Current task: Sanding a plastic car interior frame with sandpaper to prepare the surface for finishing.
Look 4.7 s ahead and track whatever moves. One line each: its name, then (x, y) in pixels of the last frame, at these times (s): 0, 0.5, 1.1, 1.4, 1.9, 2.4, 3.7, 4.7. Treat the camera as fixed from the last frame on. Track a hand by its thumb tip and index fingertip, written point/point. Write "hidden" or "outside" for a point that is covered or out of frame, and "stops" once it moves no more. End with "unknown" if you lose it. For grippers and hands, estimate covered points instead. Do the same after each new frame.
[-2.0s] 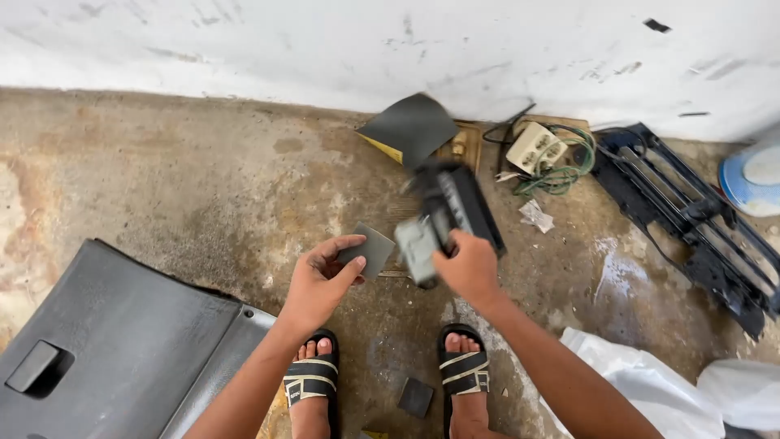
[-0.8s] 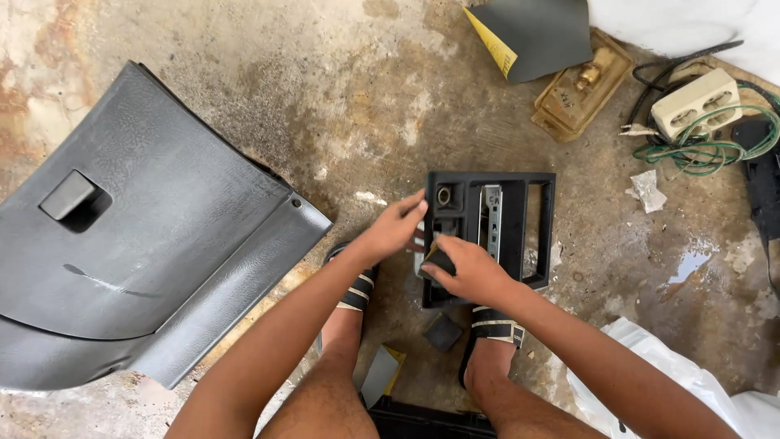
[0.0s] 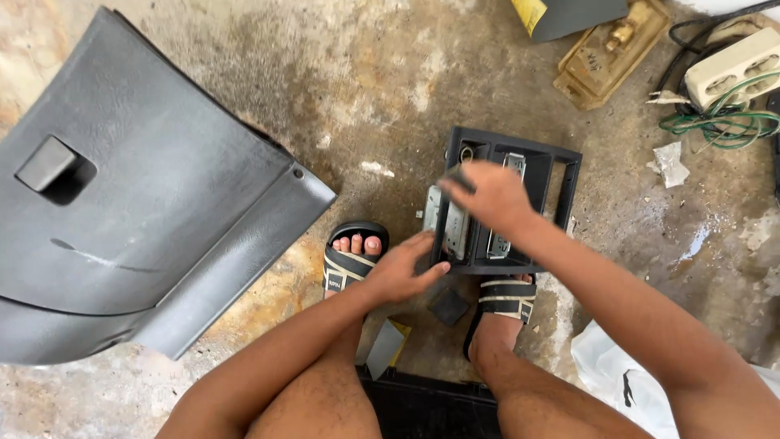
small folded gray sandpaper: (456, 182) (436, 239) (435, 234) (445, 225) (443, 244) (448, 227) (454, 193) (433, 238)
right hand: (441, 185)/(460, 190) (426, 240)/(445, 238) (430, 234)/(448, 233) (437, 218)/(453, 217) (436, 246)/(452, 241) (436, 225)/(451, 227) (446, 193)/(459, 197) (431, 235)/(444, 237)

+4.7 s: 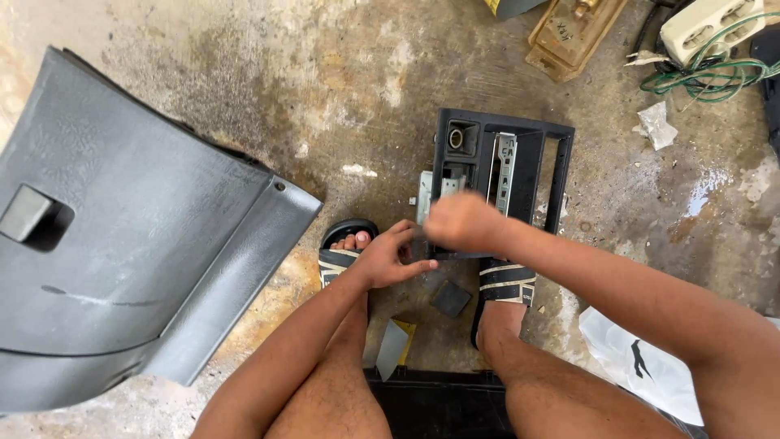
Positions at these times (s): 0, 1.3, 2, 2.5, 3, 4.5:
small folded gray sandpaper: (425, 232) (436, 172) (432, 223) (435, 242) (470, 157) (446, 207)
right hand: (423, 229)/(436, 230) (432, 181)/(453, 181) (426, 221)/(446, 231) (430, 240)/(449, 234) (467, 155)/(476, 157) (455, 224)/(439, 198)

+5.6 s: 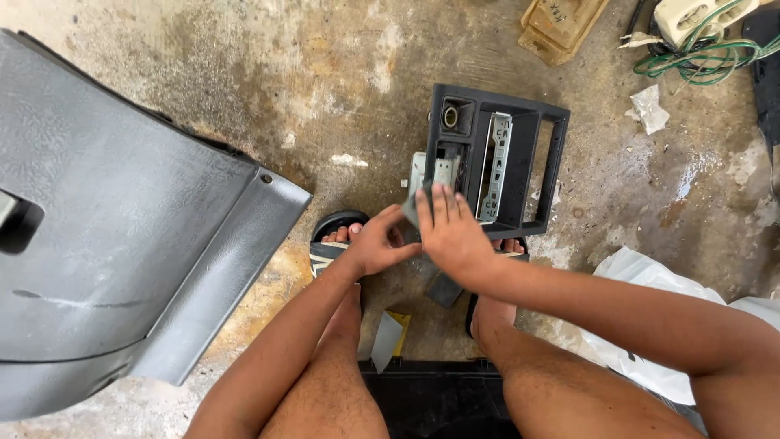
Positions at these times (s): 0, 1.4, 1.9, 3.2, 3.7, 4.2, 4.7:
small folded gray sandpaper: (420, 207) (427, 144) (430, 148) (436, 132) (440, 106) (430, 130) (426, 135)
left hand: (423, 244)/(421, 208) (427, 206)/(430, 172) (427, 208)/(435, 172) (428, 209)/(439, 175) (430, 209)/(440, 174) (429, 209)/(435, 173) (427, 209)/(433, 173)
right hand: (407, 241)/(418, 195) (448, 146)/(411, 142) (457, 149)/(415, 153) (452, 150)/(427, 131) (452, 118)/(434, 96) (444, 142)/(427, 129) (450, 137)/(414, 135)

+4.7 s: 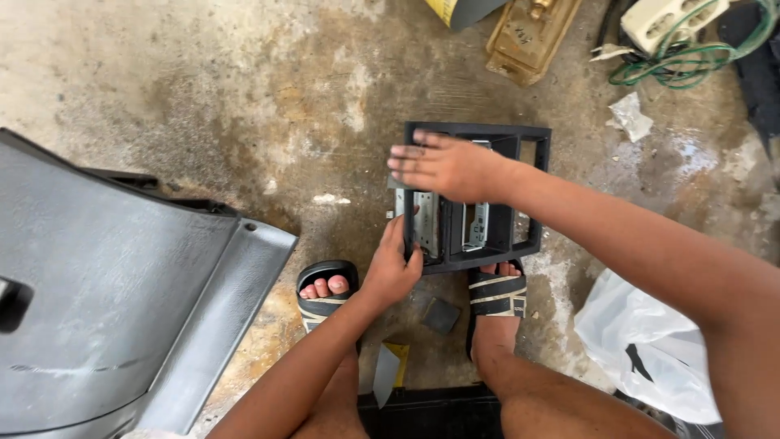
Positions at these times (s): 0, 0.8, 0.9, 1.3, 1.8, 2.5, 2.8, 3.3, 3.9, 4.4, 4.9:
small folded gray sandpaper: (402, 174) (404, 186) (411, 152) (411, 197) (405, 216) (410, 164) (406, 173) (404, 160) (405, 154) (405, 138) (503, 122)
right hand: (425, 174)/(390, 175) (419, 198)/(393, 197) (426, 162)/(398, 152) (432, 215)/(400, 217) (427, 226)/(394, 231) (430, 177)/(400, 169) (422, 181)/(386, 183) (429, 172)/(395, 166) (430, 170)/(399, 162) (422, 145)/(405, 135) (503, 139)/(487, 113)

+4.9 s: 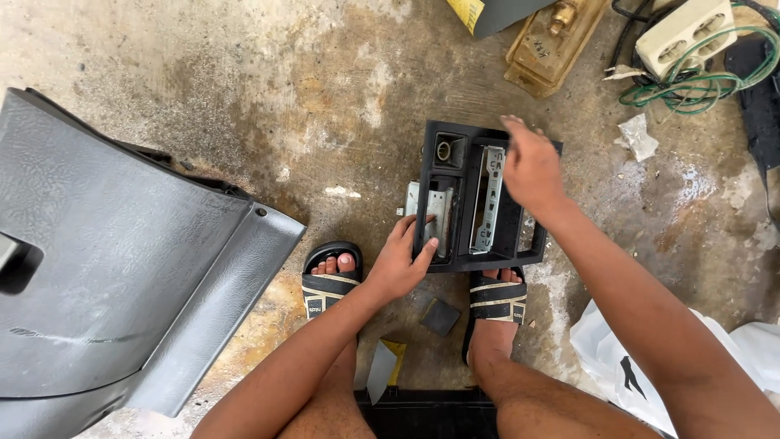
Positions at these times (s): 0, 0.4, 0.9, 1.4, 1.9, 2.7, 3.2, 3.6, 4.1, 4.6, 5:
black plastic car console frame: (487, 198) (487, 205) (490, 220) (456, 167) (449, 166) stops
small folded gray sandpaper: (514, 129) (533, 142) (481, 205) (442, 223) (419, 215) (421, 204) (425, 201) (430, 197) (420, 228) (420, 233) (451, 184)
left hand: (429, 238)/(432, 215) (432, 217)/(441, 215) (440, 247)/(444, 236) (432, 240)/(426, 244) (396, 225)/(371, 198) (385, 218)/(379, 195) stops
right hand: (513, 146)/(499, 120) (535, 156)/(521, 135) (491, 228)/(479, 214) (463, 229)/(441, 223) (436, 220)/(410, 211) (441, 210)/(410, 202) (439, 206)/(417, 195) (447, 208)/(422, 194) (431, 229)/(403, 221) (434, 235)/(404, 226) (467, 192)/(443, 176)

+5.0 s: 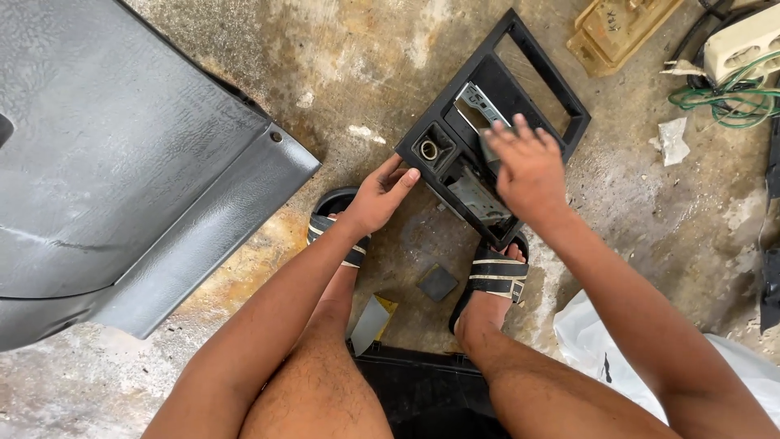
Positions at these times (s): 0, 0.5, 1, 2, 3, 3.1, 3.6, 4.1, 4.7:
black plastic car console frame: (495, 127) (493, 127) (493, 127) (494, 126) (496, 129) (498, 127) (501, 129) (510, 130) (506, 144)
small folded gray sandpaper: (491, 146) (461, 174) (468, 165) (447, 192) (431, 178) (420, 173) (464, 214) (505, 153) (495, 178)
left hand: (420, 167)/(410, 139) (420, 168)/(410, 141) (420, 167)/(410, 138) (410, 172)/(401, 147) (408, 164)/(417, 145) (402, 166)/(412, 148) (415, 175)/(421, 159) (393, 132)/(411, 134) (448, 173)/(442, 148)
right hand: (505, 158)/(485, 135) (476, 181)/(451, 163) (484, 172)/(457, 154) (458, 205)/(425, 195) (447, 186)/(412, 178) (429, 179)/(400, 166) (475, 226)/(448, 212) (501, 160)/(482, 136) (507, 190)/(491, 174)

